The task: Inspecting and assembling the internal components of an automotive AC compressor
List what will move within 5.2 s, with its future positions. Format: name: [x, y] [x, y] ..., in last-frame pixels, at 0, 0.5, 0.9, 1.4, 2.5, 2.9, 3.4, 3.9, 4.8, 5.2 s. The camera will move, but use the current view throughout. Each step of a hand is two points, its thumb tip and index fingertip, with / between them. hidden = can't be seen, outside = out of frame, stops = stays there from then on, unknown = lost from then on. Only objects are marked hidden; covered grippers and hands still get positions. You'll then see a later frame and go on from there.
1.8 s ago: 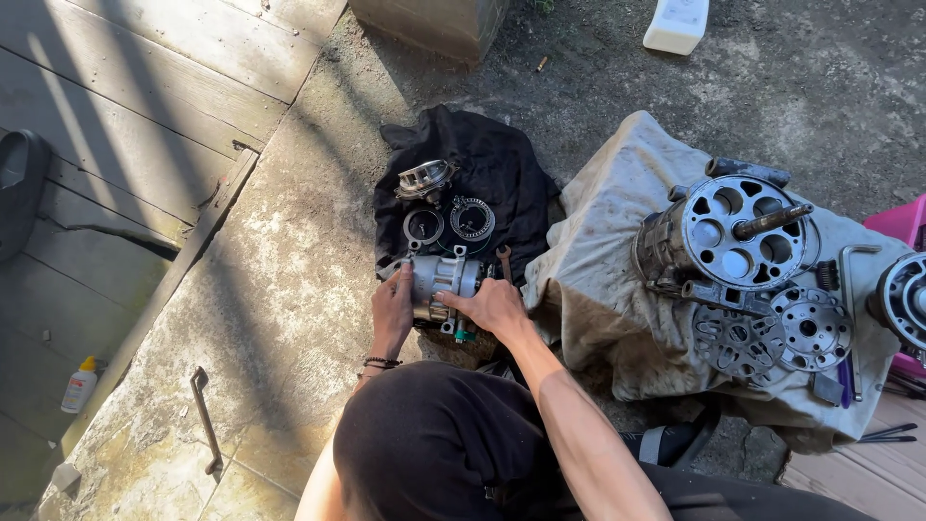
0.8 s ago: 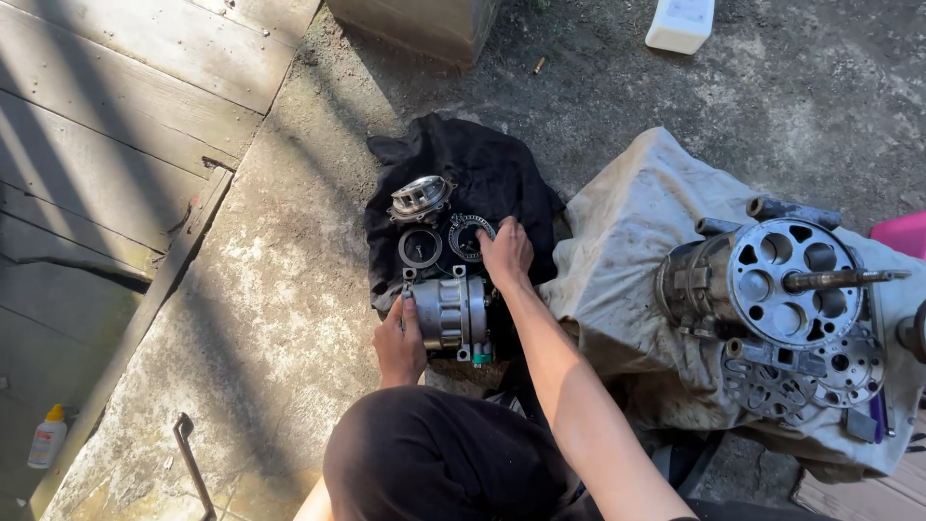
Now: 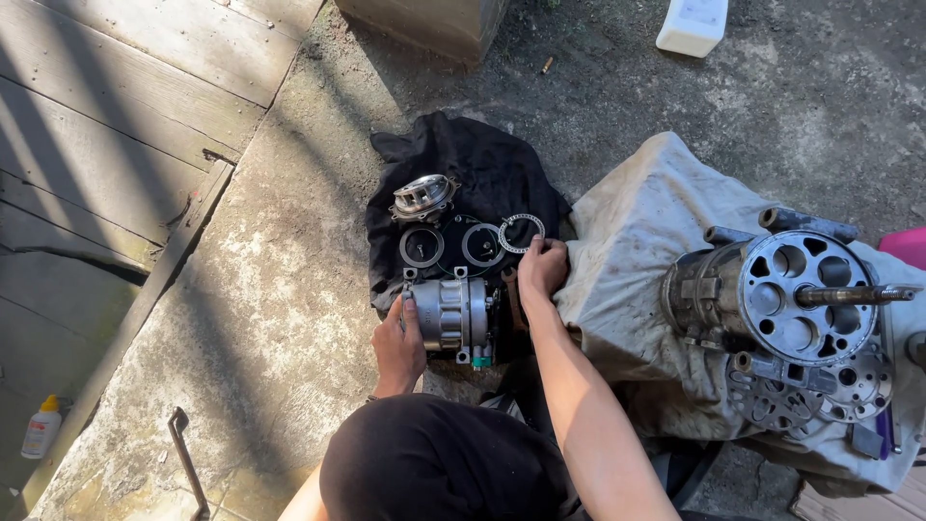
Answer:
needle thrust bearing ring: [521, 233] [513, 225] [515, 231] [513, 231] [472, 243] stops
left hand: [411, 303]/[412, 294] [413, 303]/[414, 293] [412, 304]/[413, 292] [412, 305]/[413, 294] [411, 304]/[411, 294] [412, 300]/[411, 291] [400, 234]/[406, 217] [428, 214]/[422, 176] [418, 215]/[414, 177] [418, 217]/[400, 163]
right hand: [542, 239]/[541, 244] [504, 244]/[508, 238] [482, 238]/[483, 227] [502, 252]/[502, 247] [510, 272]/[508, 256] [510, 276]/[511, 265] [563, 219]/[569, 198] [532, 261]/[521, 252] [525, 256]/[520, 248] [482, 266]/[478, 263]

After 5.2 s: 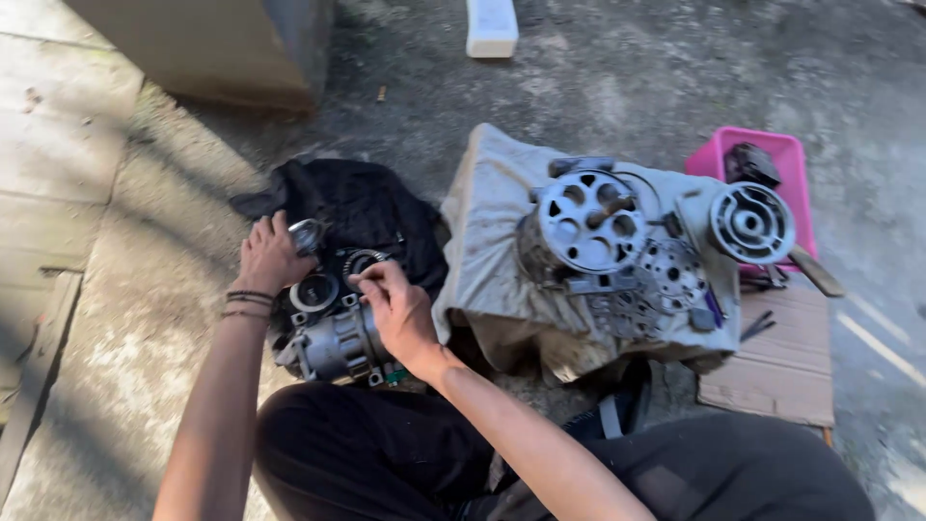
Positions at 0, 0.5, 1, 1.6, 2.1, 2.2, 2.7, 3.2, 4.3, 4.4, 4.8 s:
left hand: [312, 260]/[280, 215] [505, 232]/[499, 176] [618, 272]/[555, 169] [615, 263]/[548, 160] [603, 257]/[542, 159] [601, 263]/[546, 163] [589, 257]/[539, 168] [568, 261]/[551, 194] [546, 239]/[526, 176] [550, 244]/[530, 177] [415, 275]/[409, 217]
right hand: [364, 282]/[361, 281] [564, 339]/[571, 333] [636, 207]/[642, 201] [641, 200]/[632, 201] [623, 208]/[622, 197] [631, 209]/[624, 192] [652, 339]/[652, 310] [630, 399]/[632, 365] [626, 351]/[621, 327] [613, 349]/[607, 326] [458, 381]/[442, 359]

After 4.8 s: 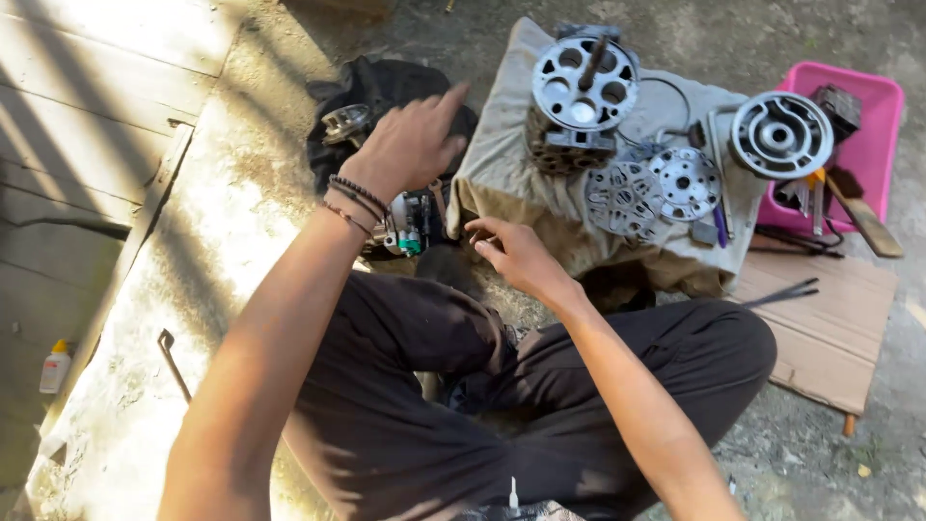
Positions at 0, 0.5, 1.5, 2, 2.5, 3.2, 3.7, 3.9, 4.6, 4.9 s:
silver compressor housing with green cap: [401, 221] [401, 221] [402, 206] [404, 207] [396, 201] [385, 190] [363, 160] [355, 171] [357, 163] [379, 177]
black cloth: [385, 116] [385, 116] [385, 116] [385, 116] [408, 121] [417, 124] [411, 121] stops
left hand: [455, 139]/[458, 80] [464, 207]/[466, 176] [426, 235]/[419, 172] [427, 232]/[415, 180] [424, 227]/[416, 169] [410, 218]/[408, 166] [373, 173]/[359, 137] [355, 185]/[344, 147] [380, 174]/[362, 145] [408, 182]/[386, 149]
right hand: [478, 247]/[469, 229] [483, 247]/[479, 226] [492, 233]/[516, 251] [438, 183]/[436, 166] [474, 191]/[484, 181] [497, 195]/[492, 177] [477, 201]/[485, 173] [466, 193]/[472, 156] [355, 187]/[382, 146] [408, 212]/[419, 167]

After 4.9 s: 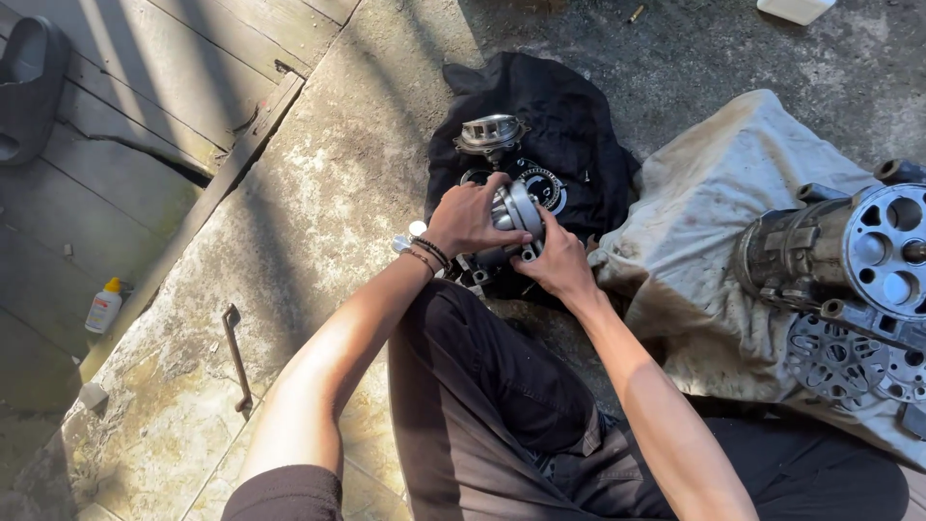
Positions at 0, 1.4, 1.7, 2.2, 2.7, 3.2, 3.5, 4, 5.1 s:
silver compressor housing with green cap: [499, 224] [514, 254] stops
round metal swash plate rotor: [491, 136] [494, 125] [478, 135] [446, 152] [456, 146] [452, 153] [453, 140] [437, 131] [466, 152]
left hand: [527, 236]/[506, 184] [482, 163]/[494, 77] [458, 156]/[467, 120] [421, 180]/[432, 144] [419, 177]/[437, 130] [477, 177]/[459, 124] [468, 166]/[459, 139] [447, 130]/[453, 116] [557, 136]/[592, 101]
right hand: [513, 263]/[534, 210] [542, 283]/[547, 278] [543, 284]/[547, 279] [545, 281]/[548, 279] [541, 281]/[547, 276] [541, 286]/[546, 281] [544, 286]/[549, 279] [543, 292]/[549, 282] [539, 282]/[543, 279]

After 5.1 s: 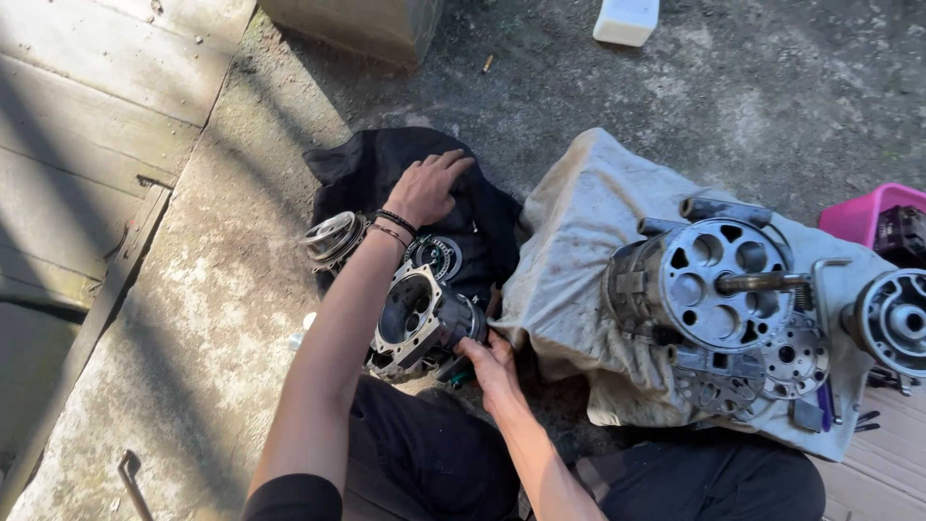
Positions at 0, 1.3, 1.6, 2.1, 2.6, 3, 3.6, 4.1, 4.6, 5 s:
silver compressor housing with green cap: [427, 323] [417, 338] [417, 336] [419, 333] [416, 331] [419, 330] [426, 333] [430, 332] [402, 216] [373, 165]
black cloth: [427, 214] [414, 271] [428, 265] [459, 237] [440, 231] [438, 231] [432, 230] [432, 255] stops
left hand: [443, 198]/[468, 160] [374, 293]/[362, 275] [377, 231]/[378, 214] [481, 161]/[528, 134] [388, 219]/[388, 201] [368, 202]/[358, 182] [304, 170]/[303, 163] [358, 196]/[347, 176] [388, 222]/[368, 189] [339, 169]/[325, 139]
right hand: [455, 345]/[460, 339] [434, 365]/[448, 348] [436, 364]/[454, 346] [448, 362]/[449, 349] [441, 362]/[450, 347] [443, 361]/[451, 350] [454, 360]/[462, 347] [461, 355]/[468, 344] [436, 262]/[446, 243] [454, 229]/[460, 207]

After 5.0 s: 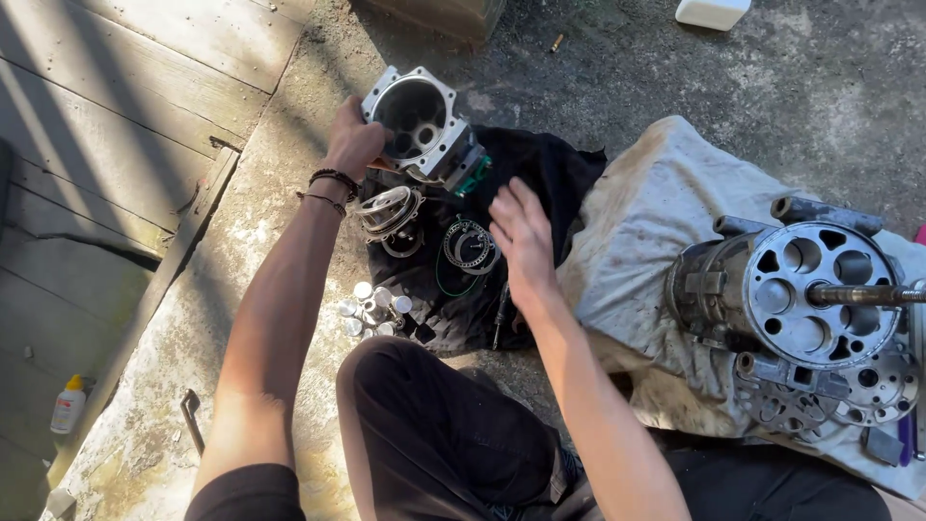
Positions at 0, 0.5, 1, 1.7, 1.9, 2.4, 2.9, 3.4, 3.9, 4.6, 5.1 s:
silver compressor housing with green cap: [424, 133] [404, 140] [415, 139] stops
needle thrust bearing ring: [469, 243] [469, 243] [469, 243] [469, 243] [469, 243] [469, 243] [469, 243] [469, 243] [469, 243] [464, 250] [431, 270]
flat steel thrust washer: [479, 252] [479, 252] [479, 252] [479, 252] [479, 252] [479, 252] [479, 252] [479, 252] [479, 252] [472, 259] [438, 279]
left hand: [390, 136]/[378, 106] [372, 149]/[359, 136] [377, 141]/[367, 134] [444, 166]/[439, 152] [474, 312]/[484, 305] [443, 339]/[460, 328] [446, 328]/[463, 318] [453, 327]/[457, 326] [468, 313]/[469, 301] [435, 277]/[450, 257] [412, 278]/[411, 285]
right hand: [504, 202]/[510, 181] [513, 352]/[504, 328] [528, 367]/[517, 344] [516, 369]/[514, 350] [511, 335]/[503, 302] [537, 337]/[539, 314] [552, 355]/[557, 357] [558, 378]/[559, 381] [500, 313]/[508, 278] [500, 295]/[527, 260] [531, 270]/[544, 243]

